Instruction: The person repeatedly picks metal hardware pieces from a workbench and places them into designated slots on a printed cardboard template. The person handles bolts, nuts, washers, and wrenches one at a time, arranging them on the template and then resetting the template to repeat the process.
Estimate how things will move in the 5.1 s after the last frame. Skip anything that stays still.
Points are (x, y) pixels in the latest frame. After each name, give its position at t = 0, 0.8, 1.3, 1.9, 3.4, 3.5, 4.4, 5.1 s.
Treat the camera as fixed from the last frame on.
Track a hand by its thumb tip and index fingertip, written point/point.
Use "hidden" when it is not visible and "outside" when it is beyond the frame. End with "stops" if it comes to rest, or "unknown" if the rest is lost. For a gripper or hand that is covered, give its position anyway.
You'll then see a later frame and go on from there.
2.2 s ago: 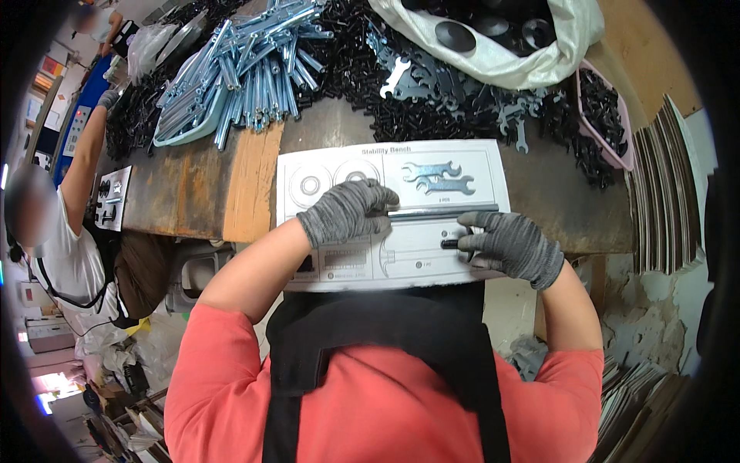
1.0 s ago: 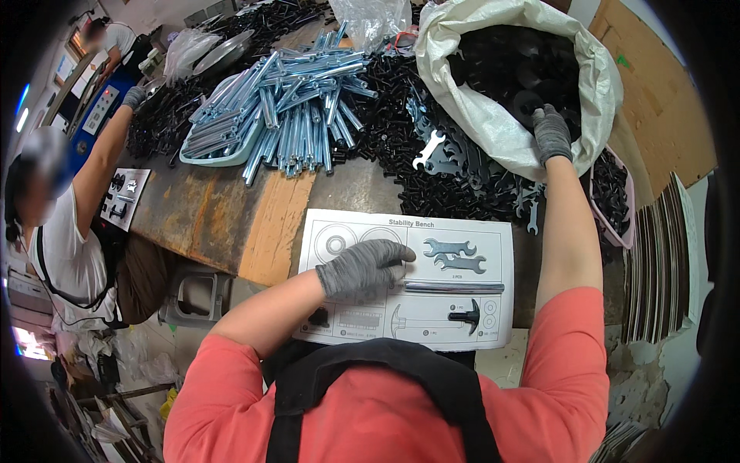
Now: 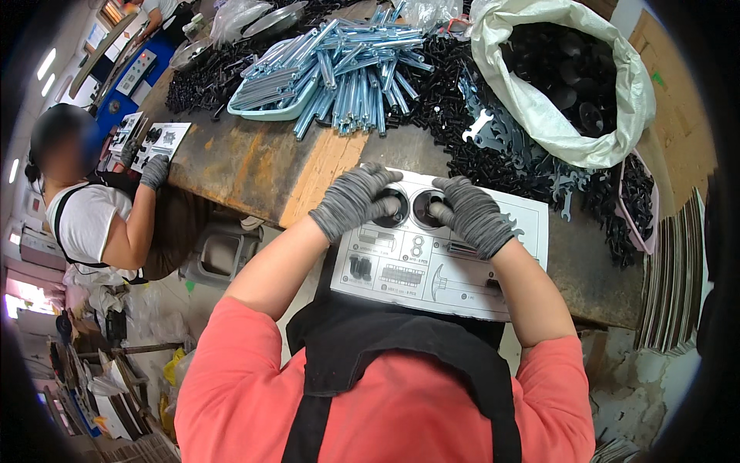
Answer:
long black bolt: hidden hidden hidden (413, 93) (367, 225) (366, 228) (379, 232) (378, 231)
long black bolt: hidden hidden hidden hidden (395, 242) (395, 241) (382, 238) (377, 238)
left hand: (391, 202)/(394, 176) (404, 143)/(400, 120) (426, 93)/(426, 92) (409, 105)/(410, 98) (364, 237)/(358, 231) (363, 236)/(360, 227) (360, 247)/(371, 225) (363, 281)/(364, 254)
right hand: (436, 207)/(439, 189) (472, 149)/(472, 136) (459, 106)/(462, 102) (477, 94)/(471, 91) (397, 253)/(402, 245) (396, 252)/(401, 243) (397, 249)/(396, 232) (384, 281)/(378, 268)

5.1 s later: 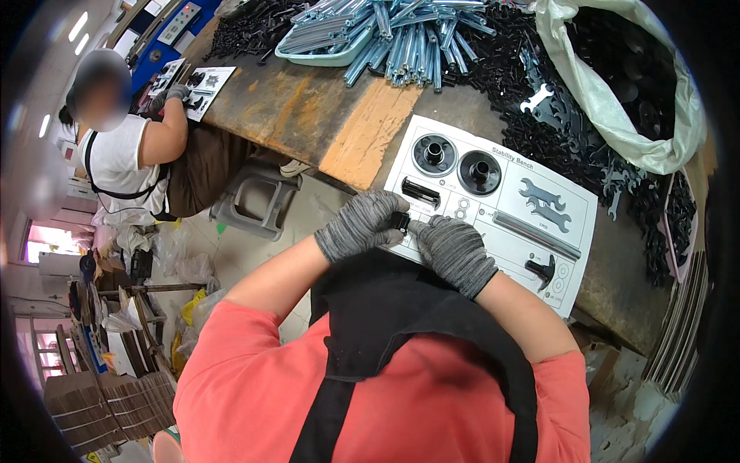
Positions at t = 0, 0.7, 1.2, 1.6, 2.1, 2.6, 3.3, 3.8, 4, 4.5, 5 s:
printed cardboard template: (483, 213) (485, 217) (468, 209) (366, 178) (310, 152) (291, 130) (294, 115) stops
black round disc foot: (435, 154) (432, 155) (407, 146) (316, 119) (270, 104) (256, 95) (260, 88) stops
black round disc foot: (479, 172) (476, 174) (453, 164) (353, 131) (292, 111) (274, 99) (278, 91) stops
long black bolt: (422, 189) (417, 189) (394, 178) (301, 147) (255, 125) (244, 113) (248, 106) stops
long black bolt: (420, 196) (415, 196) (391, 185) (299, 153) (252, 130) (242, 117) (247, 109) stops
bunch of short black bolts: (400, 221) (396, 221) (370, 209) (281, 172) (240, 146) (231, 131) stops
silver metal rods: (536, 235) (539, 237) (512, 226) (407, 185) (328, 155) (305, 131) (305, 118) stops
silver metal rods: hidden hidden hidden hidden hidden hidden hidden (392, 60) (440, 75) (546, 244) (522, 232)
black T-handle knob: (542, 271) (542, 272) (518, 266) (414, 223) (329, 183) (305, 155) (290, 147) stops
black T-handle knob: hidden hidden hidden hidden hidden hidden hidden hidden hidden (638, 219) (632, 253)
flat silver wrench: (542, 194) (543, 195) (521, 188) (420, 148) (338, 123) (313, 104) (319, 95) stops
flat silver wrench: (548, 213) (548, 214) (527, 207) (427, 168) (343, 137) (317, 115) (320, 105) stops
left hand: (399, 239)/(404, 210) (364, 236)/(364, 223) (343, 217)/(347, 216) (279, 191)/(291, 177) (262, 170)/(273, 159) (248, 151)/(257, 144) (410, 67)/(389, 45) (397, 61)/(397, 73) (417, 100)/(416, 107) (512, 241)/(515, 225) (470, 221)/(474, 207)
right hand: (420, 242)/(416, 228) (574, 273)/(580, 249) (559, 272)/(556, 238) (471, 249)/(466, 211) (411, 213)/(396, 177) (488, 215)/(480, 178) (525, 251)/(526, 221) (602, 226)/(606, 211) (634, 231)/(640, 222) (629, 224)/(641, 221) (628, 257)/(633, 257)

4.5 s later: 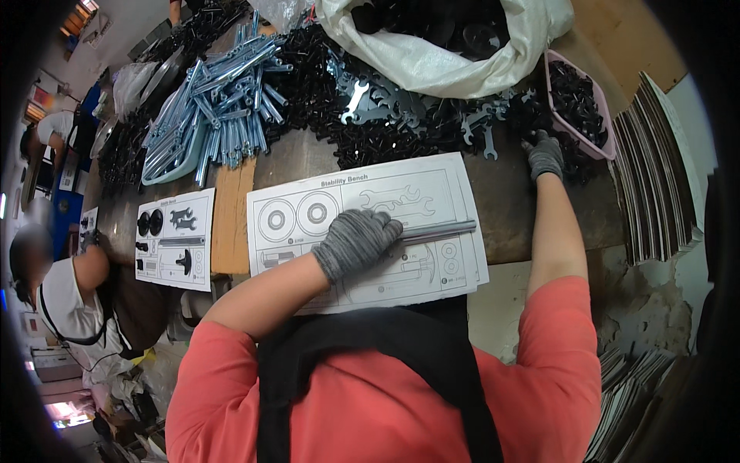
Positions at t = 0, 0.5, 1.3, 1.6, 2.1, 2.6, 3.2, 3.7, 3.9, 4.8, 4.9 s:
silver metal rods: (428, 230) (396, 236) stops
black T-handle knob: (531, 138) (541, 173) (420, 266) stops
flat silver wrench: hidden hidden hidden hidden hidden (468, 153) (406, 210) stops
left hand: (392, 247)/(387, 232) (345, 251)/(343, 236) (329, 244)/(334, 227) (327, 241)/(329, 225) (345, 195)/(343, 177) (364, 119)/(360, 110) (369, 197)/(373, 181) (372, 208)/(379, 194) (372, 207)/(382, 190) (295, 92)/(298, 88) (297, 91)/(298, 91)
right hand: (525, 147)/(538, 136) (541, 178)/(547, 173) (429, 271)/(436, 255) (440, 260)/(444, 239) (469, 133)/(486, 123) (484, 150)/(484, 140) (427, 213)/(431, 195) (430, 209)/(435, 195) (434, 211)/(438, 193) (360, 70)/(347, 60) (367, 72)/(354, 60)

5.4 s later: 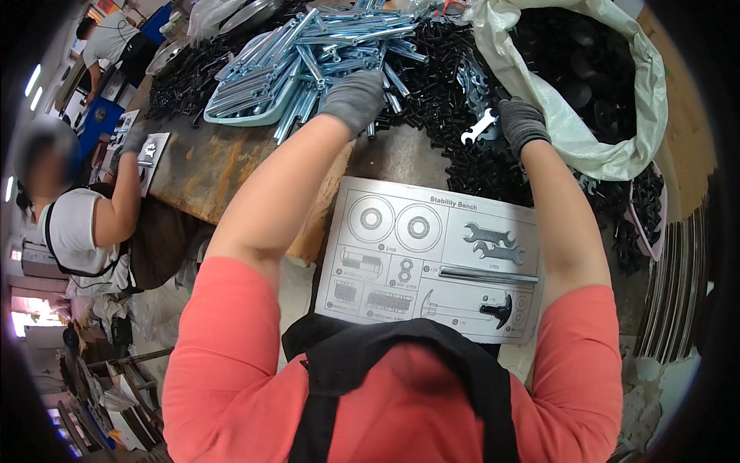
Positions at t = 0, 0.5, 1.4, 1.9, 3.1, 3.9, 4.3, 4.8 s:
long black bolt: hidden hidden (342, 251) (356, 250) (361, 261) stops
long black bolt: hidden (384, 271) (379, 270) (376, 277) (360, 267) stops
bunch of short black bolts: hidden hidden hidden hidden hidden hidden (385, 141) (382, 163)
left hand: (377, 92)/(374, 86) (325, 204)/(332, 213) (339, 253)/(331, 249) (340, 249)/(352, 235) (414, 160)/(417, 142) (413, 144)/(420, 132) (377, 139)/(385, 129) (382, 167)/(388, 156)
right hand: (507, 116)/(505, 107) (399, 270)/(399, 260) (388, 265)/(398, 260) (395, 281)/(400, 265) (484, 168)/(474, 148) (475, 167)/(478, 164) (446, 171)/(449, 168) (412, 259)/(414, 248)

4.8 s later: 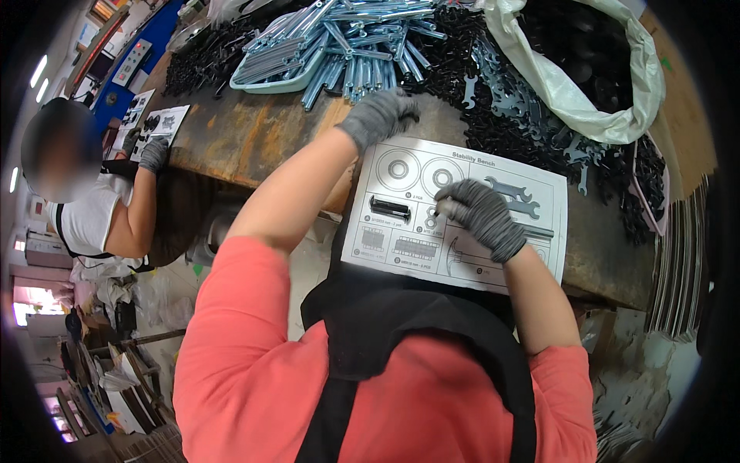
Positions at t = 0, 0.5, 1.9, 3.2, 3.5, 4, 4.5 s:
black round disc foot: hidden hidden hidden (566, 92) (555, 75) (566, 54) (402, 162)
black round disc foot: hidden hidden hidden hidden hidden (582, 51) (433, 169)
bunch of short black bolts: (410, 118) (376, 239) stops
left hand: (407, 127)/(413, 118) (359, 231)/(375, 228) (368, 240)/(354, 211) (385, 186)/(386, 171) (391, 180)/(391, 167) (368, 172)/(367, 161) (404, 167)/(403, 139)
right hand: (439, 207)/(439, 199) (395, 241)/(401, 228) (517, 137)/(518, 120) (576, 98)/(581, 91) (566, 83)/(571, 82) (565, 62)/(565, 64) (441, 167)/(436, 158)

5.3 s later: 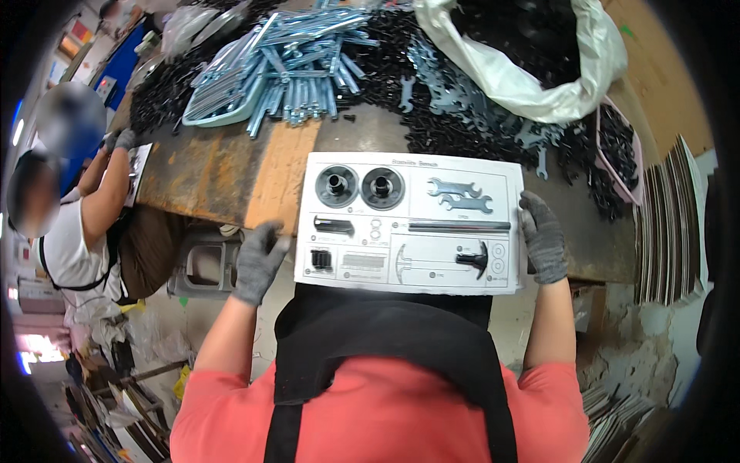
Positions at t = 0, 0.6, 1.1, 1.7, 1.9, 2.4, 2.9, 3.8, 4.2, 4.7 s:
printed cardboard template: (408, 222) (367, 225) (272, 215) (229, 204) (217, 197) (210, 182) stops
black round disc foot: (336, 185) (296, 177) (217, 175) (186, 172) (176, 171) (175, 164) stops
black round disc foot: (383, 188) (337, 181) (247, 175) (206, 172) (196, 169) (190, 163) stops
long black bolt: (334, 223) (289, 214) (205, 204) (178, 196) (171, 194) (168, 187) stops
long black bolt: (333, 229) (289, 219) (205, 210) (177, 200) (170, 198) (167, 191) stops
bunch of short black bolts: (321, 259) (275, 248) (194, 231) (170, 218) (163, 216) (161, 208) stops
silver metal rods: (459, 227) (415, 226) (302, 213) (241, 200) (228, 190) (223, 181) stops
silver metal rods: hidden hidden hidden hidden hidden hidden (317, 65) (469, 223) (471, 229) (469, 230)
black T-handle knob: (475, 260) (426, 261) (307, 245) (246, 225) (233, 213) (222, 206) stops
flat silver wrench: (454, 188) (412, 186) (304, 177) (247, 172) (234, 165) (224, 160) stops
flat silver wrench: (466, 203) (423, 202) (313, 192) (254, 182) (240, 174) (227, 169) stops
left hand: (295, 236)/(289, 222) (250, 250)/(263, 242) (224, 250)/(234, 232) (185, 231)/(190, 218) (179, 224)/(182, 215) (204, 165)/(186, 156) (311, 75)/(315, 68) (434, 228)/(434, 208) (416, 232)/(418, 216) (408, 211)/(414, 205)
right hand: (515, 213)/(514, 195) (487, 247)/(479, 220) (383, 238)/(366, 214) (423, 221)/(411, 194) (442, 222)/(433, 196) (460, 228)/(456, 209) (472, 302)/(465, 289) (508, 233)/(511, 217) (522, 236)/(520, 226) (529, 153)/(546, 140)

